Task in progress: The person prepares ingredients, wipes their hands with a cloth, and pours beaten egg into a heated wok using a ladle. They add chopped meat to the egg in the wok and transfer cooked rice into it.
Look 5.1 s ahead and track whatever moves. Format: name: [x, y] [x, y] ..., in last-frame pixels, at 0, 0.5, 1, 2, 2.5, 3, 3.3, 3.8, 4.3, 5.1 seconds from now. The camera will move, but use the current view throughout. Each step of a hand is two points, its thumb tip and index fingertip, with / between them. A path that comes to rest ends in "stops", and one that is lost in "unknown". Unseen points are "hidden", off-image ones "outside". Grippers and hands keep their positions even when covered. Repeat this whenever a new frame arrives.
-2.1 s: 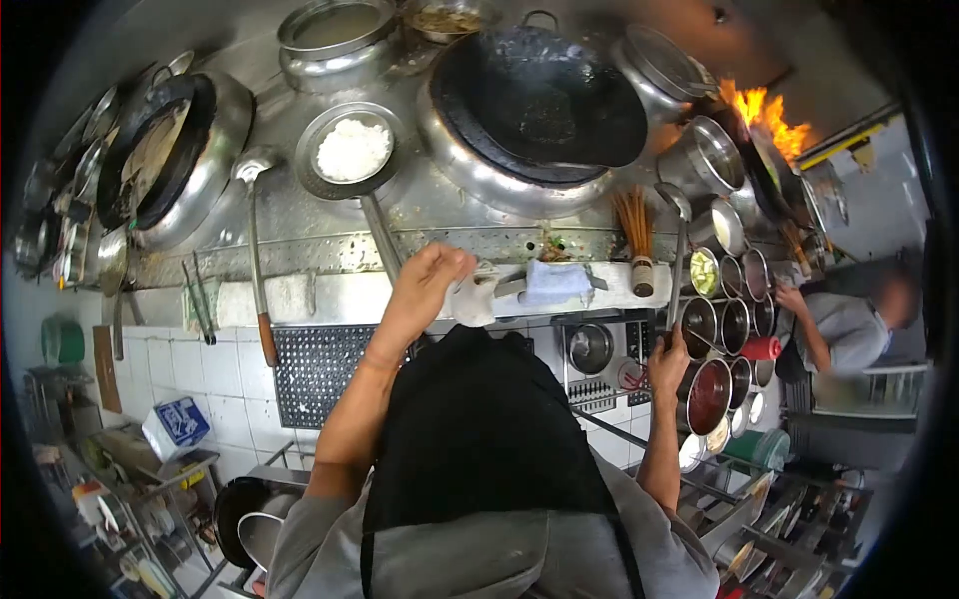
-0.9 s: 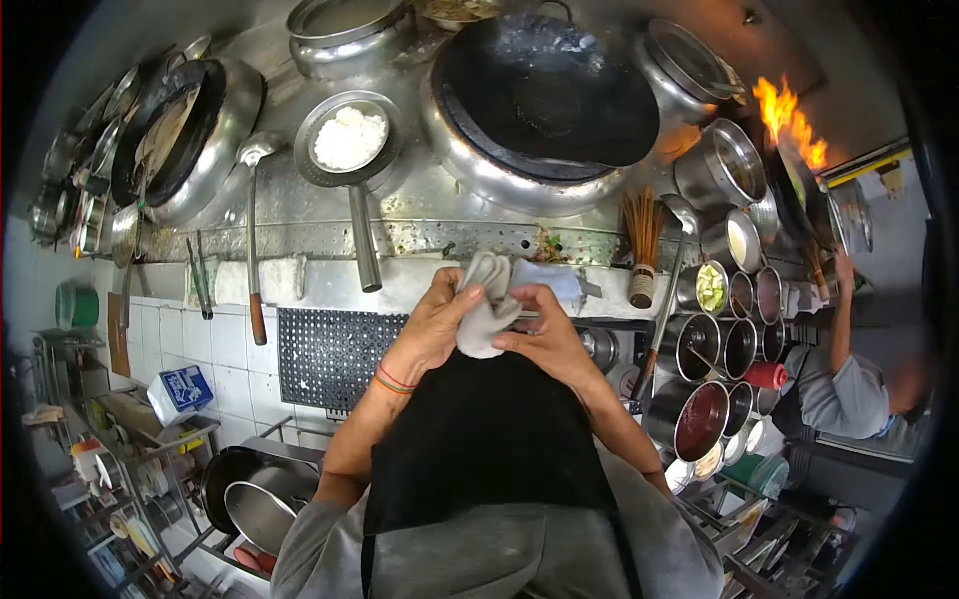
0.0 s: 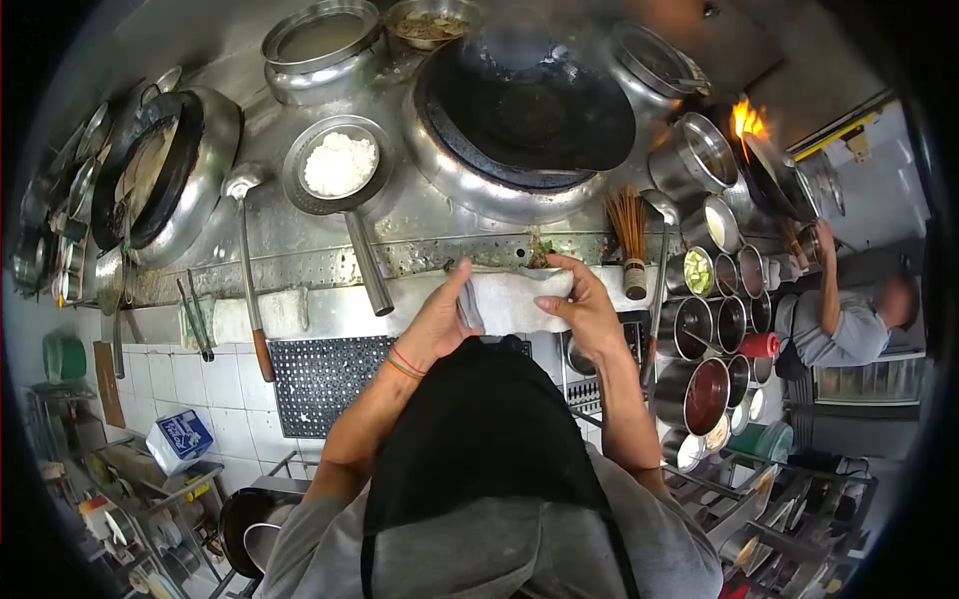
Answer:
white cloth: [514, 301] [493, 306] [522, 308] [545, 179] [552, 178] [522, 181] [514, 231] [432, 259] [224, 242] [129, 194]
long steel ladle with dark handle: [659, 285] [659, 285] [659, 285] [663, 276] [662, 276] [676, 264] [715, 170] [579, 33] outside [105, 48]
large black wok: [527, 99] [527, 99] [527, 99] [532, 100] [530, 101] [533, 102] [544, 120] [477, 127] [248, 105] [140, 97]
left hand: [467, 260]/[503, 274] [477, 255]/[490, 274] [501, 301]/[510, 289] [543, 154]/[548, 160] [559, 162]/[561, 165] [525, 163]/[529, 168] [518, 203]/[526, 215] [437, 226]/[444, 242] [228, 208]/[228, 221] [132, 175]/[143, 160]
right hand: [536, 302]/[545, 259] [515, 281]/[526, 286] [543, 287]/[541, 275] [633, 358]/[653, 339] [642, 344]/[658, 328] [652, 325]/[660, 320] [719, 265]/[726, 253] [669, 91]/[672, 70] outside unknown

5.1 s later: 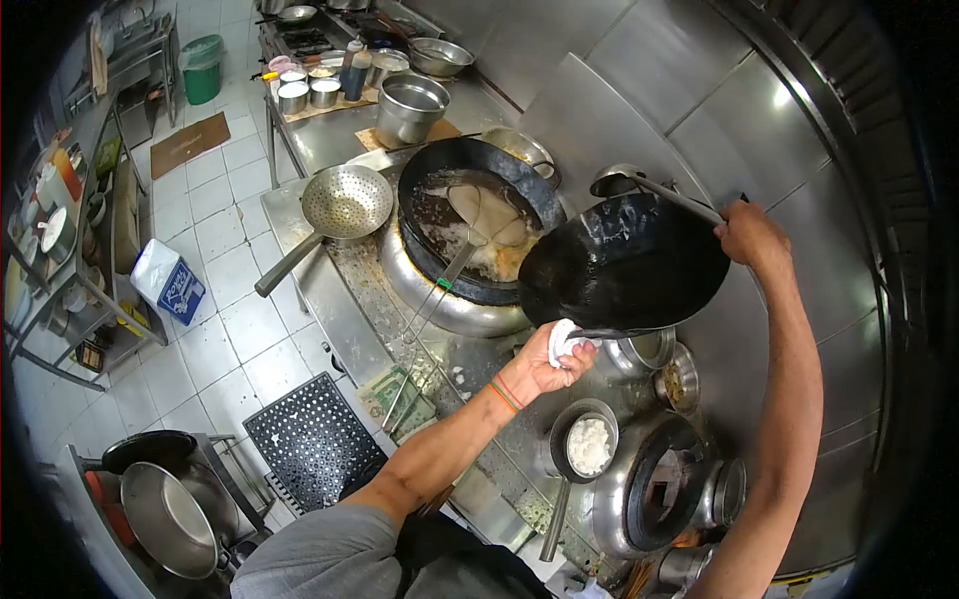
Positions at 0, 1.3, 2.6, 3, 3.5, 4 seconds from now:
white cloth: [563, 341] [577, 468] [639, 541] [636, 542] [598, 571] [562, 589]
long steel ladle with dark handle: [682, 202] [741, 366] outside outside outside outside
large black wok: [623, 267] [637, 378] [670, 496] stops
left hand: [572, 324]/[596, 343] [592, 453]/[588, 460] [648, 533]/[646, 537] [646, 534]/[643, 538] [615, 559]/[610, 558] [578, 577]/[570, 574]
right hand: [725, 232]/[728, 219] [751, 426]/[758, 413] outside outside outside outside

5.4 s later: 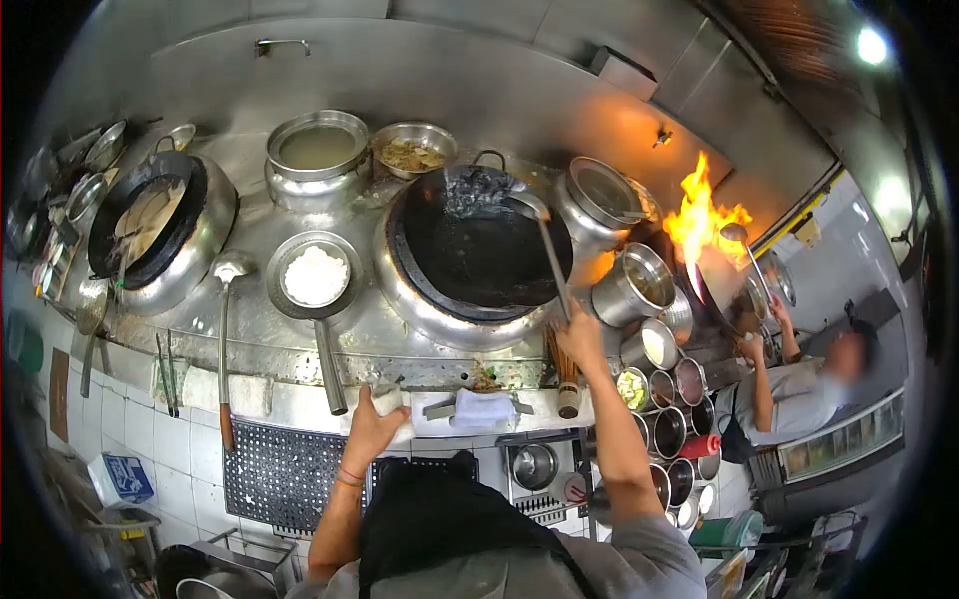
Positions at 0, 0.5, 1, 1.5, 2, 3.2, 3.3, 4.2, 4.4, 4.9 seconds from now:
white cloth: [393, 412] [403, 399] [422, 412] [422, 407] hidden hidden hidden hidden hidden hidden
long steel ladle with dark handle: [553, 262] [567, 316] [562, 310] [554, 317] [562, 348] outside outside hidden hidden outside
left hand: [403, 411]/[385, 395] [410, 410]/[392, 394] [426, 411]/[398, 397] [432, 417]/[398, 393] [451, 411]/[448, 389] outside outside outside outside outside
right hand: [565, 325]/[568, 302] [574, 393]/[580, 374] [562, 396]/[565, 380] [547, 380]/[547, 369] [554, 418]/[547, 414] outside outside unknown

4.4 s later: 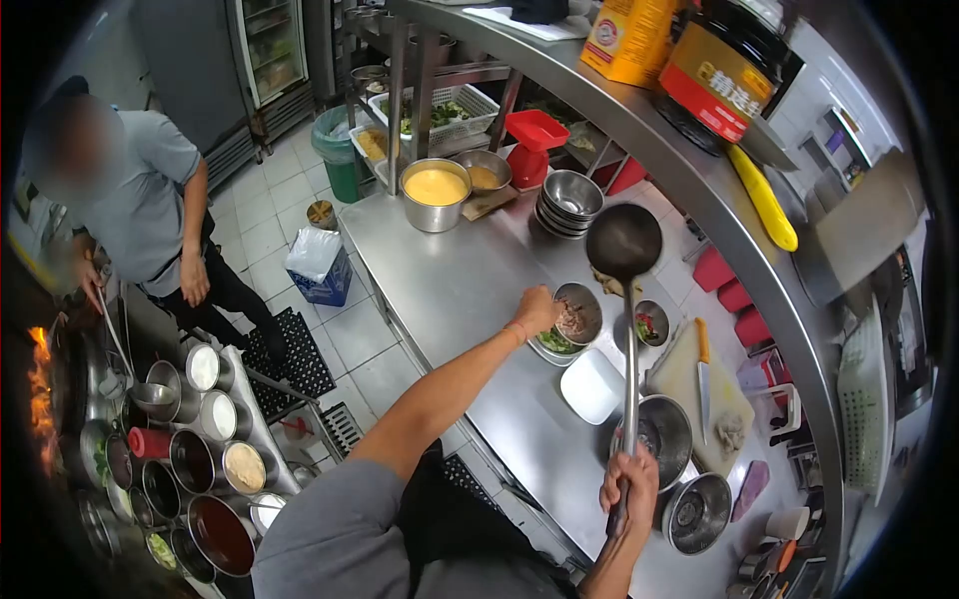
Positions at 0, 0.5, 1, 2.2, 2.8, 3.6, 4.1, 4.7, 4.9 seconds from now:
long steel ladle with dark handle: [631, 367] [476, 224] [473, 222] [475, 221] [489, 269] [392, 556] hidden hidden hidden
small steel bowl for chopped meat: [572, 314] [431, 326] [376, 380] [393, 244] [418, 245] [302, 519] hidden hidden hidden
left hand: [558, 305]/[551, 308] [407, 342]/[403, 348] [356, 403]/[353, 405] [382, 265]/[379, 268] [405, 256]/[400, 260] [297, 506]/[298, 507] outside unknown
right hand: [624, 453]/[616, 435] [489, 266]/[495, 274] [492, 236]/[492, 241] [510, 239]/[497, 248] [533, 293]/[516, 301] [521, 570]/[485, 576] unknown

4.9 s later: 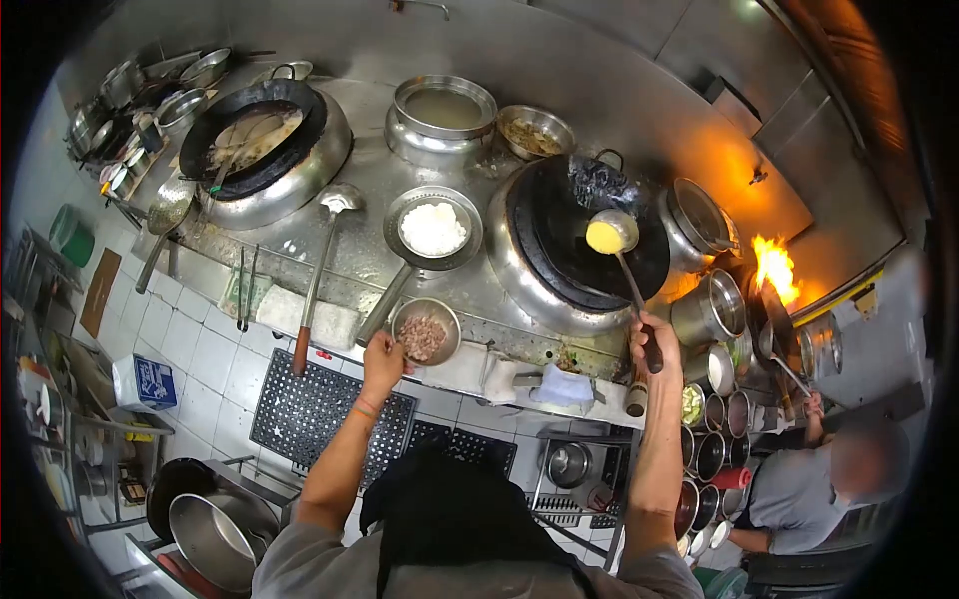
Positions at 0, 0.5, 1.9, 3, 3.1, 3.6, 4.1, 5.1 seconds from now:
long steel ladle with dark handle: [629, 282] [687, 259] [635, 284] [651, 288] [653, 277] [636, 278] [642, 284] [631, 287]
small steel bowl for chopped meat: [426, 332] [409, 343] [408, 343] [408, 343] [408, 343] [409, 342] [409, 339] [425, 353]
left hand: [399, 344]/[396, 346] [373, 363]/[385, 365] [576, 462]/[569, 466] [550, 382]/[551, 370] [510, 405]/[509, 401] [392, 368]/[394, 374] [392, 362]/[385, 363] [400, 373]/[396, 374]
right hand: [645, 312]/[640, 316] [663, 338]/[672, 315] [630, 337]/[634, 320] [682, 330]/[681, 310] [675, 324]/[676, 303] [659, 322]/[662, 306] [661, 337]/[665, 316] [645, 345]/[651, 327]

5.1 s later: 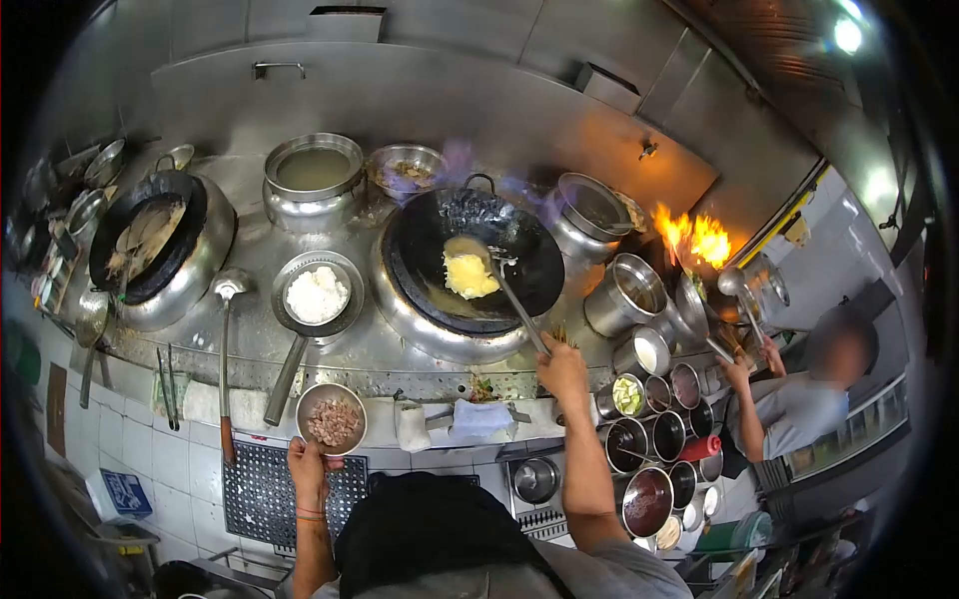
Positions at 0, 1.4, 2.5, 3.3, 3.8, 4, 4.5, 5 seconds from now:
long steel ladle with dark handle: [517, 304] [544, 322] [512, 311] [518, 316] [536, 317] [512, 303] [521, 309] [541, 313]
small steel bowl for chopped meat: [331, 419] [461, 230] [365, 383] [338, 415] stops
left hand: [315, 443]/[311, 444] [445, 242]/[446, 237] [348, 409]/[350, 403] [322, 431]/[316, 434] [317, 434]/[310, 429] [317, 434]/[310, 428] [317, 438]/[309, 430] [325, 439]/[318, 430]
right hand: [547, 358]/[549, 337] [567, 389]/[569, 368] [543, 357]/[540, 344] [553, 368]/[554, 352] [555, 361]/[556, 345] [539, 356]/[540, 340] [557, 359]/[556, 343] [560, 355]/[559, 341]

